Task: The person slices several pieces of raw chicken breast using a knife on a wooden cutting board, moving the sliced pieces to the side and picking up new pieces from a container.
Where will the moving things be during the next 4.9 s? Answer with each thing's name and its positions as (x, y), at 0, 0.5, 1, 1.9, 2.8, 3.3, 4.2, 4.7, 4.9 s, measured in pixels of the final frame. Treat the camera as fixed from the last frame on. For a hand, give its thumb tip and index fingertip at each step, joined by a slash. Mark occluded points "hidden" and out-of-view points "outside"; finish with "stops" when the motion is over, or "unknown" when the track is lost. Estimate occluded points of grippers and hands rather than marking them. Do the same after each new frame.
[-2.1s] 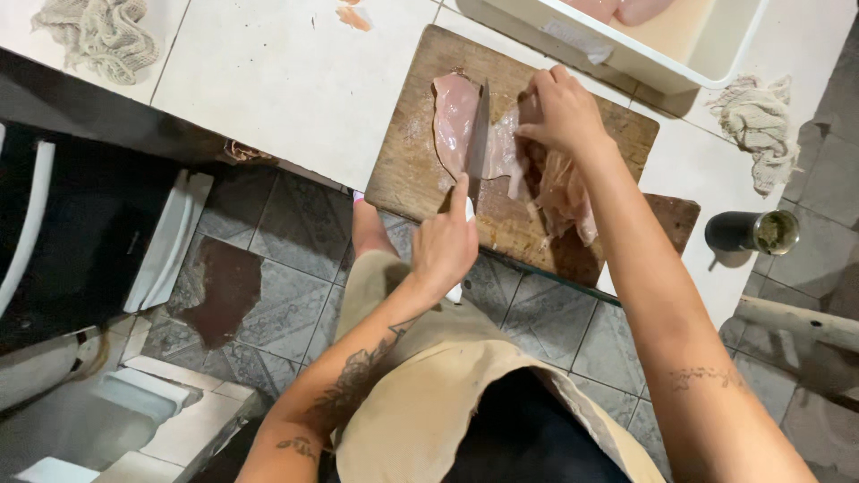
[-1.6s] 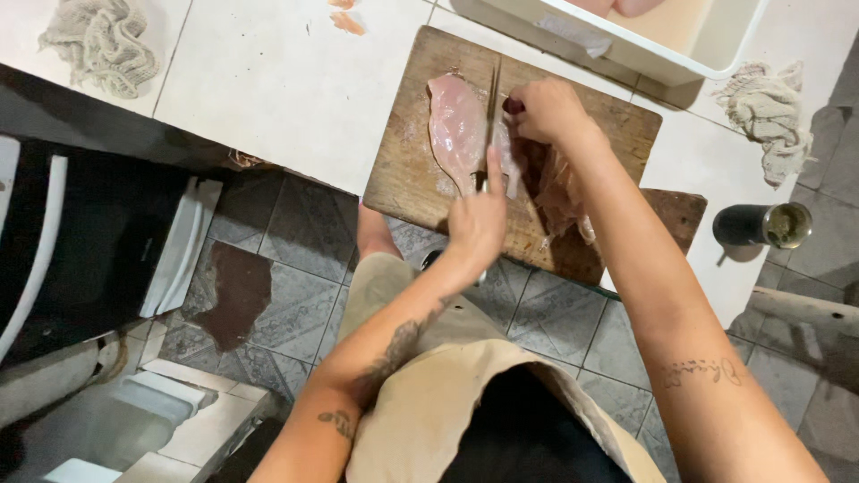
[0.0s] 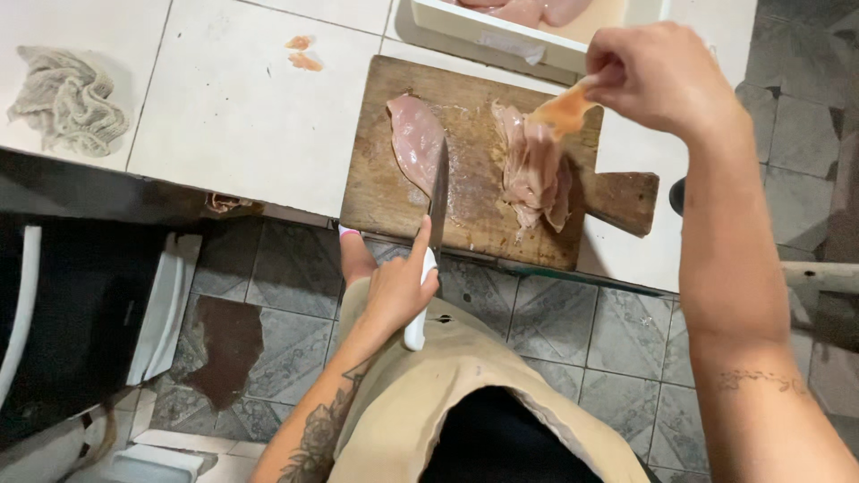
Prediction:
white-handled kitchen knife: (434, 231) (378, 204) (357, 151) (364, 157) (375, 171) (393, 148) (378, 259) (347, 218) (361, 212)
raw chicken breast piece: (416, 141) (416, 141) (416, 141) (416, 141) (416, 141) (416, 141) (414, 154) (412, 161) (420, 167)
thin raw chicken slice: (564, 110) (532, 157) stops
left hand: (434, 275)/(425, 218) (374, 250)/(368, 217) (345, 186)/(340, 149) (352, 200)/(348, 169) (362, 217)/(359, 186) (379, 188)/(377, 158) (355, 305)/(358, 271) (337, 258)/(335, 245) (352, 250)/(349, 236)
right hand: (595, 83)/(603, 83) (504, 275)/(504, 264) (392, 171)/(406, 119) (377, 188)/(401, 121) (374, 194)/(401, 121) (374, 192)/(403, 116) (404, 147)/(401, 118) (409, 127)/(396, 128) (403, 132)/(400, 127)

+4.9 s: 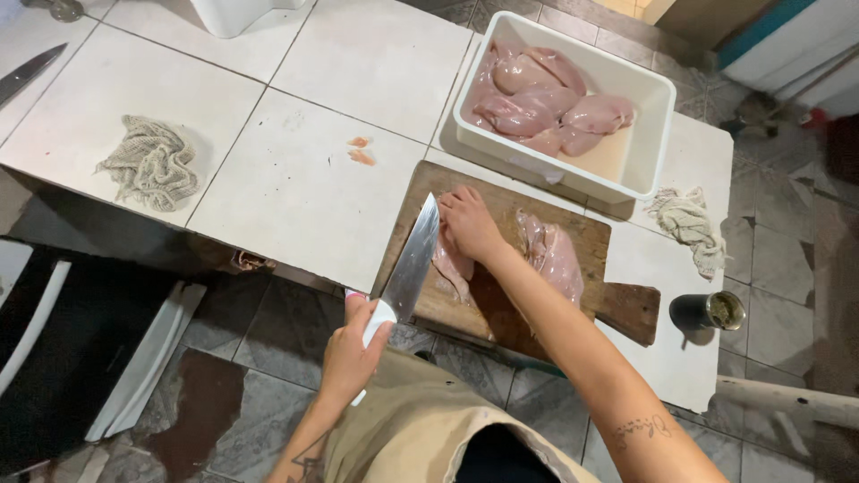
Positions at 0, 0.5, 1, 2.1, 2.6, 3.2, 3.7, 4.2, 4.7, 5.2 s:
white-handled kitchen knife: (400, 288) (421, 257) (433, 259) (435, 325) (433, 274) (459, 246) (449, 290) (440, 301) (436, 303) (392, 230)
raw chicken breast piece: (451, 252) (456, 243) (447, 228) stops
thin raw chicken slice: hidden hidden hidden hidden (479, 244) (482, 245) (483, 249) (603, 190) (559, 257) (559, 257)
left hand: (387, 324)/(385, 309) (415, 293)/(405, 260) (433, 294)/(427, 259) (414, 376)/(422, 334) (435, 317)/(425, 300) (459, 297)/(458, 256) (422, 365)/(437, 318) (421, 373)/(428, 323) (416, 360)/(410, 312) (380, 257)/(380, 227)
right hand: (443, 222)/(440, 217) (483, 222)/(486, 222) (436, 262)/(456, 222) (444, 246)/(453, 228) (473, 235)/(480, 205) (481, 238)/(486, 231) (498, 245)/(505, 235) (641, 193)/(644, 193) (553, 354)/(551, 335) (432, 245)/(448, 208)

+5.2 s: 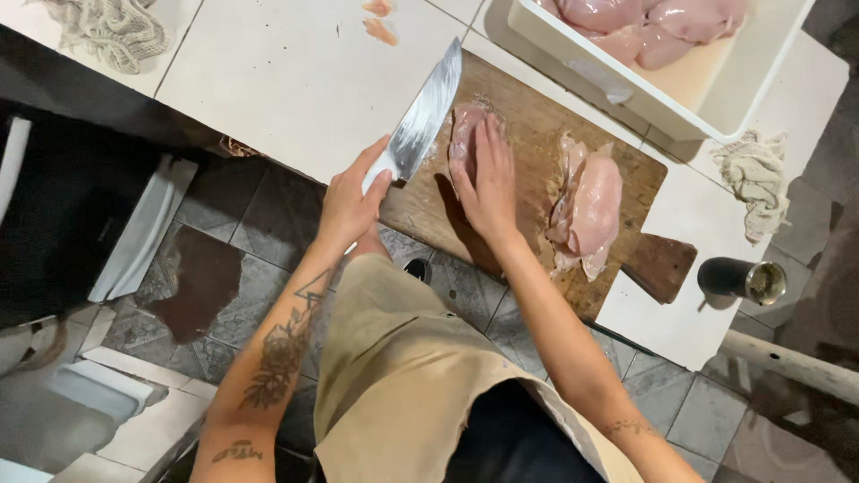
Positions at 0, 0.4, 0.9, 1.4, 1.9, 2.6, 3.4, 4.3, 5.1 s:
white-handled kitchen knife: (407, 141) (420, 141) (445, 104) (423, 161) (450, 126) (422, 167) (416, 220) (442, 172) (448, 164)
raw chicken breast piece: (470, 141) (470, 141) (470, 141) (470, 141) (470, 141) (470, 141) (470, 141) (486, 153) (473, 137)
left hand: (389, 174)/(393, 135) (393, 173)/(400, 144) (423, 140)/(427, 108) (399, 197)/(402, 165) (422, 157)/(430, 126) (398, 200)/(405, 162) (399, 253)/(402, 212) (422, 219)/(420, 180) (430, 205)/(438, 171)
right hand: (452, 166)/(479, 121) (428, 159)/(471, 109) (429, 163)/(473, 111) (416, 173)/(467, 111) (427, 165)/(471, 111) (424, 165)/(469, 110) (451, 144)/(474, 108) (516, 128)/(517, 123) (442, 172)/(480, 125)

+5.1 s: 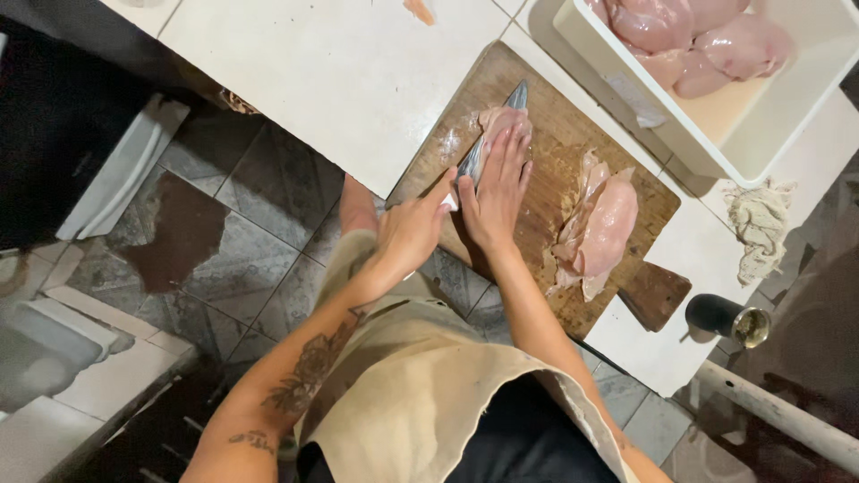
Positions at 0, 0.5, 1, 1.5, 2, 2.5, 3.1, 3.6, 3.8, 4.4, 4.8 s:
white-handled kitchen knife: (467, 168) (436, 251) (425, 260) (383, 240) (385, 231) (394, 233) (381, 227) (398, 208) (376, 207) (379, 198) (376, 186)
raw chicken breast piece: (501, 141) (501, 141) (508, 156) (496, 158) (489, 168) (642, 272) (622, 242) stops
left hand: (443, 207)/(455, 172) (412, 280)/(425, 242) (388, 312)/(395, 274) (359, 292)/(354, 255) (366, 277)/(362, 243) (373, 274)/(369, 240) (358, 271)/(354, 240) (369, 254)/(366, 222) (356, 250)/(352, 219) (356, 248)/(351, 216) (347, 234)/(343, 202)
right hand: (459, 175)/(506, 131) (459, 169)/(500, 127) (548, 174)/(562, 168) (474, 145)/(507, 119) (478, 152)/(502, 153) (629, 275)/(653, 289) (630, 207)/(651, 187) (681, 91)/(694, 78) (686, 45)/(698, 22) outside outside

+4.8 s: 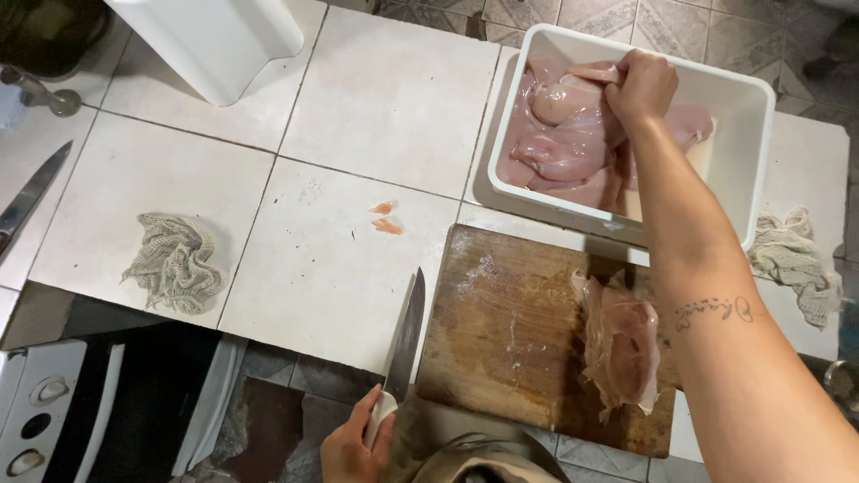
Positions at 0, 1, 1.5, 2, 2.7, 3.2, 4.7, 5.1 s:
white-handled kitchen knife: (400, 362) (404, 385) (388, 393) (416, 388) (419, 388) (450, 374) (515, 384) (530, 384)
small raw chicken fillet: (600, 74) (596, 116) (494, 298) (493, 301) (494, 303) (497, 307) (499, 300) (499, 300)
ragged chicken trimming with tendon: hidden hidden hidden hidden hidden (526, 287) (559, 306) (579, 308)
left hand: (389, 417)/(377, 388) (395, 437)/(382, 408) (384, 442)/(370, 415) (408, 439)/(395, 410) (414, 437)/(399, 410) (439, 418)/(434, 391) (500, 411)/(502, 372) (517, 409)/(519, 373)
right hand: (618, 84)/(618, 73) (600, 108)/(608, 107) (505, 290)/(507, 290) (500, 332)/(519, 310) (513, 343)/(525, 337) (512, 315)/(526, 297) (557, 306)/(570, 309) (585, 308)/(604, 315)

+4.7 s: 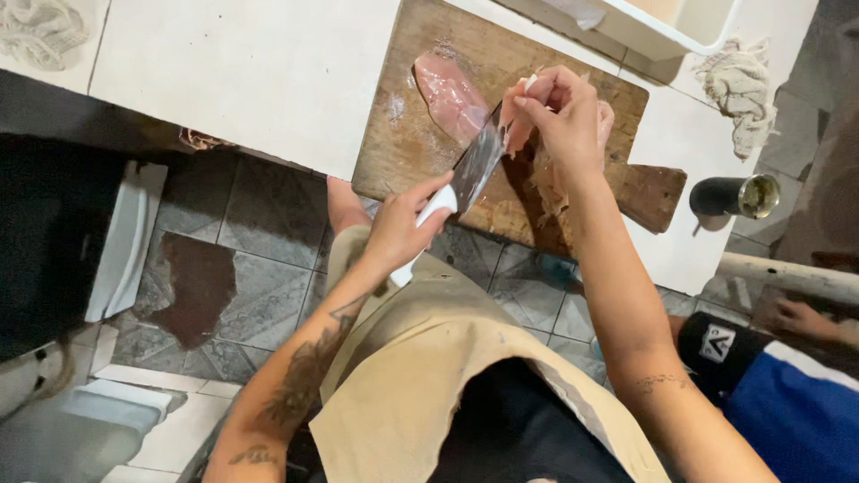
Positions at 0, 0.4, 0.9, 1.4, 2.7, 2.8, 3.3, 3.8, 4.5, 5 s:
white-handled kitchen knife: (463, 185) (479, 185) (451, 202) (389, 175) (325, 147) (335, 138) (384, 85) (384, 70) (380, 108) (410, 66)
small raw chicken fillet: (452, 99) (452, 99) (452, 99) (452, 99) (434, 107) (426, 102) stops
ragged chicken trimming with tendon: (518, 114) (538, 108) (600, 109) (585, 114) stops
left hand: (445, 210)/(451, 174) (462, 209)/(469, 174) (428, 232)/(432, 198) (377, 209)/(368, 170) (319, 190)/(308, 166) (305, 179)/(302, 155) (357, 109)/(359, 81) (354, 96)/(353, 63) (355, 142)/(354, 109) (387, 96)/(385, 61)
right hand: (519, 100)/(533, 98) (550, 91)/(571, 90) (609, 118)/(612, 122) (507, 206)/(511, 200) (449, 194)/(448, 192) (441, 196)/(441, 186) (395, 144)/(433, 82) (398, 151)/(434, 80) (393, 159)/(431, 89) (392, 159)/(428, 86)

